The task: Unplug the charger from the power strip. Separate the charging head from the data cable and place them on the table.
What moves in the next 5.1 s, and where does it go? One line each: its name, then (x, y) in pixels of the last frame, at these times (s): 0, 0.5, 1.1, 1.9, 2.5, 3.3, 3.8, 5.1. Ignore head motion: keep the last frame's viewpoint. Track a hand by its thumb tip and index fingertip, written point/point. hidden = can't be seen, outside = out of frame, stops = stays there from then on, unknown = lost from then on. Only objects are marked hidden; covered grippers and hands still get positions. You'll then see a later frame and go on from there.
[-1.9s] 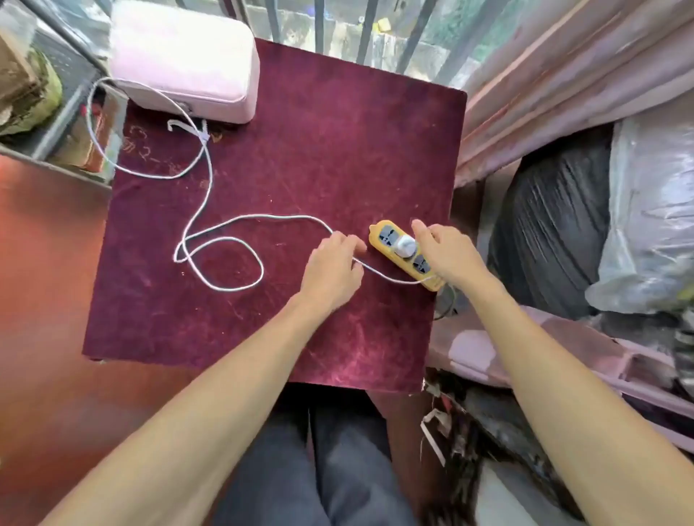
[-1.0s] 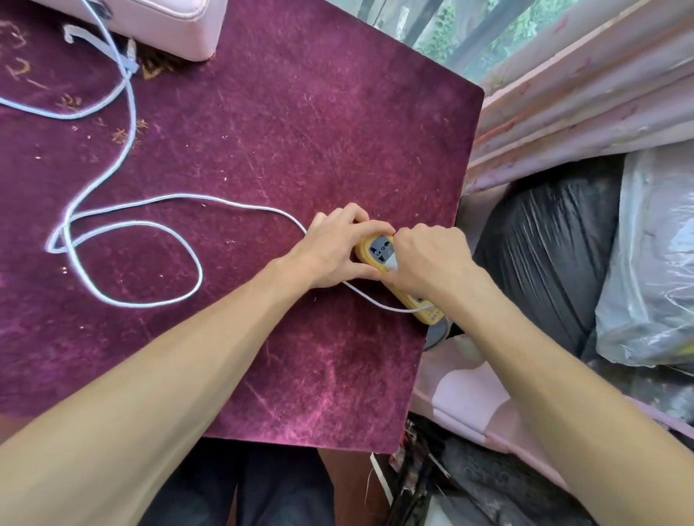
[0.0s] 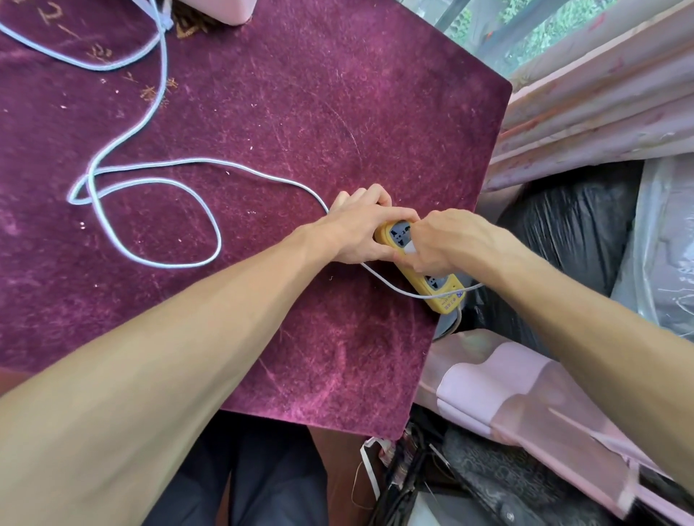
white charger head: (411, 247) (412, 246) (432, 276) hidden hidden hidden outside outside
white data cable: (108, 179) (108, 179) (124, 178) outside outside outside (29, 206) (58, 202)
left hand: (409, 251)/(419, 216) (406, 252)/(419, 218) (402, 245)/(413, 203) unknown
right hand: (390, 251)/(432, 251) (399, 254)/(429, 245) (410, 285)/(442, 284) unknown

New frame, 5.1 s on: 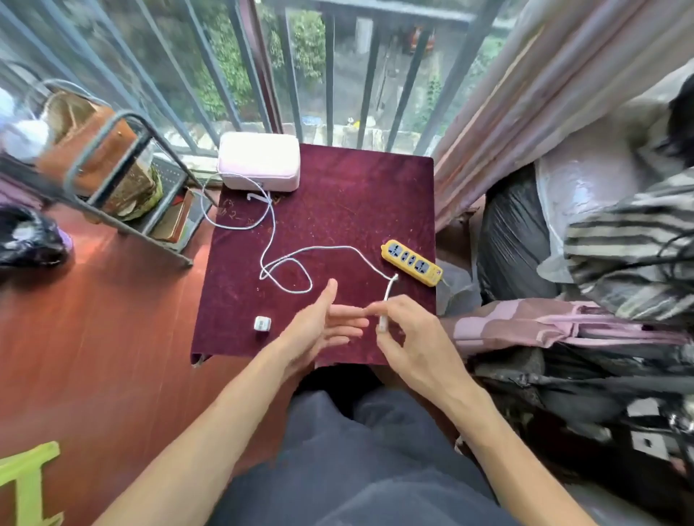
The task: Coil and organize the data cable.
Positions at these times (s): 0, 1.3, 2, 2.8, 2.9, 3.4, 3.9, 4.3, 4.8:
white data cable: (282, 258) (371, 284) (338, 353) (398, 293) (415, 400) (330, 326) (335, 318) (327, 319) (392, 319)
left hand: (333, 283)/(366, 317) (459, 235)/(536, 243) (381, 117)/(430, 128) unknown
right hand: (383, 332)/(367, 317) (367, 259)/(355, 266) (383, 298)/(366, 286) (458, 323)/(460, 323) (468, 278)/(465, 268) (338, 227)/(328, 196) (350, 219)/(335, 247) (375, 294)/(353, 282) (428, 271)/(440, 232)

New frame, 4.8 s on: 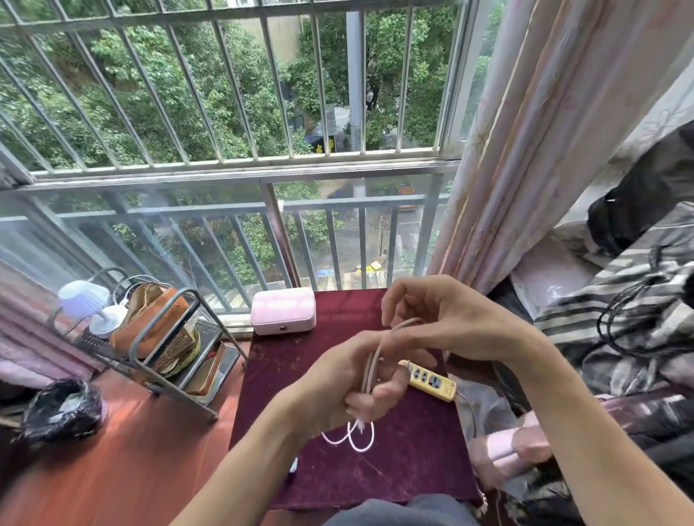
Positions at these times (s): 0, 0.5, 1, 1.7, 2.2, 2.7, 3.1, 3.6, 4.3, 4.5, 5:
white data cable: (369, 380) (361, 425) (350, 437) (359, 360) (360, 395) (384, 353) (367, 325) (399, 322) (403, 356) (398, 359) (374, 421)
left hand: (398, 337)/(426, 378) (406, 323)/(431, 357) (390, 308)/(424, 323) (366, 261)/(395, 262) (413, 310)/(417, 358) (427, 326)/(430, 364) (417, 269)/(443, 340) (270, 188)/(293, 232) (332, 242)/(353, 277) (345, 254)/(364, 289) (368, 258)/(401, 274)
right hand: (382, 347)/(385, 325) (383, 316)/(379, 322) (375, 320)/(364, 322) (359, 393)/(339, 379) (399, 356)/(382, 365) (409, 290)/(393, 271) (412, 338)/(402, 346) (476, 388)/(464, 382) (441, 296)/(430, 297) (433, 318)/(409, 325) (343, 342)/(337, 363)

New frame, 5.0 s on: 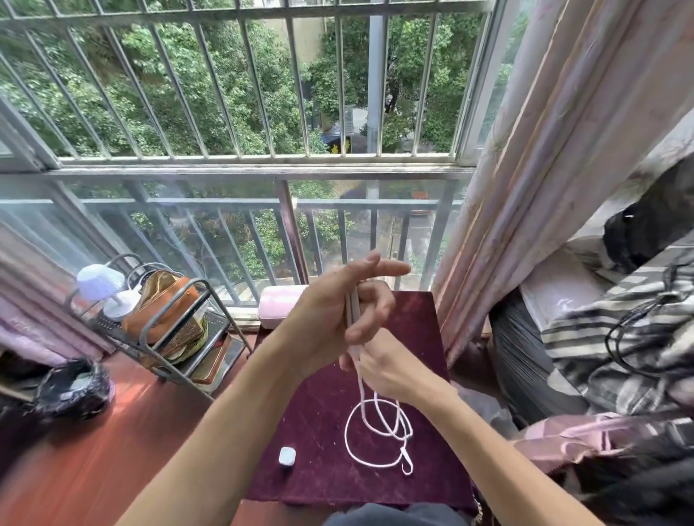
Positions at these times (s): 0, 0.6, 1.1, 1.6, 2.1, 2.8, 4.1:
white data cable: (374, 418) (368, 409) (408, 401) (386, 378) (408, 347) (422, 350) (426, 294)
left hand: (378, 258)/(409, 275) (404, 306)/(397, 336) (415, 288)/(421, 348) (419, 262)/(440, 312) (362, 245)/(396, 265) (329, 254)/(357, 279) (389, 300)/(391, 355)
right hand: (348, 340)/(341, 359) (385, 346)/(370, 356) (406, 280)/(384, 265) (385, 344)/(380, 355) (411, 375)/(407, 371) (458, 401)/(452, 399) (396, 239)/(391, 242)

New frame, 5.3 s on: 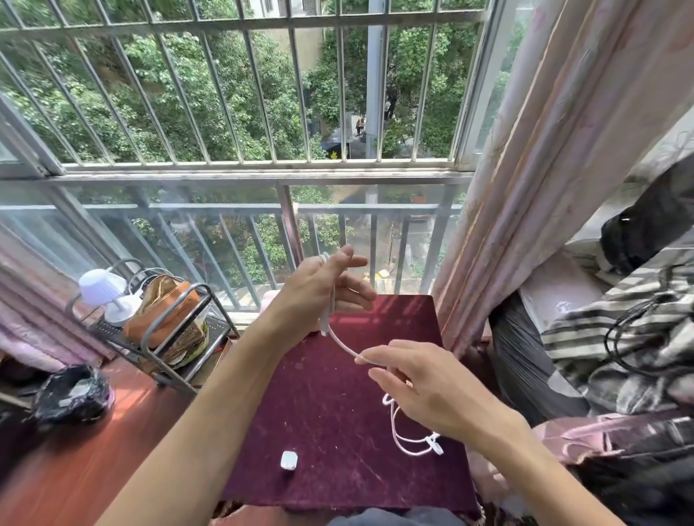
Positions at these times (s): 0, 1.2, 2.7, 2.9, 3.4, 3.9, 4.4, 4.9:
white data cable: (347, 347) (383, 352) (396, 337) (379, 352) (349, 363) (336, 342) (365, 357) (408, 376)
left hand: (351, 251)/(369, 268) (394, 287)/(394, 325) (321, 279)/(322, 292) (280, 247)/(283, 261) (362, 271)/(371, 293) (346, 269)/(361, 275) (392, 314)/(404, 340) (402, 298)/(422, 346)
right hand: (369, 370)/(353, 360) (402, 325)/(375, 316) (461, 383)/(455, 377) (480, 450)/(481, 457) (369, 336)/(383, 293) (350, 373)/(333, 371) (380, 353)/(384, 350) (400, 310)/(392, 305)

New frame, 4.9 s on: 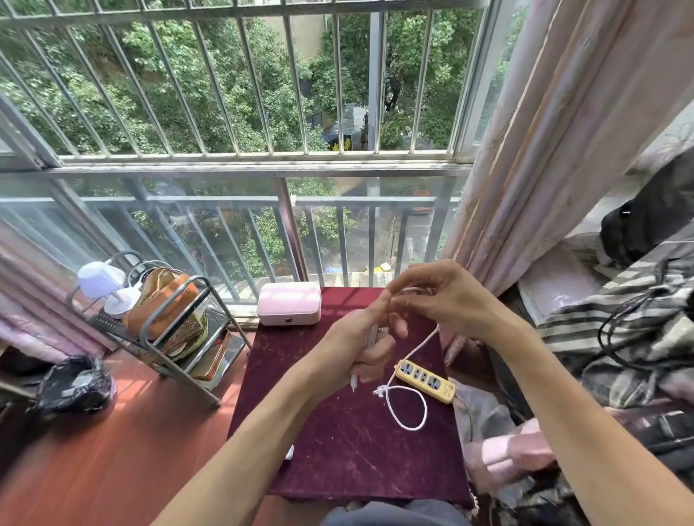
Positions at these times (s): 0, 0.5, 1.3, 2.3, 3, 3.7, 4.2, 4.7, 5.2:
white data cable: (396, 369) (396, 375) (355, 366) (375, 340) (378, 309) (391, 305) (362, 317) (368, 307) (383, 313)
left hand: (390, 291)/(410, 339) (391, 291)/(419, 298) (373, 313)/(378, 309) (389, 285)/(416, 300) (407, 305)/(414, 324) (389, 273)/(411, 309) (344, 246)/(371, 261) (341, 251)/(390, 270) (357, 259)/(425, 317)
right hand: (389, 303)/(382, 298) (387, 292)/(371, 295) (373, 375)/(384, 380) (395, 300)/(378, 297) (392, 353)/(397, 353) (408, 287)/(391, 288) (383, 353)/(370, 322) (381, 331)/(371, 340) (384, 298)/(384, 308)

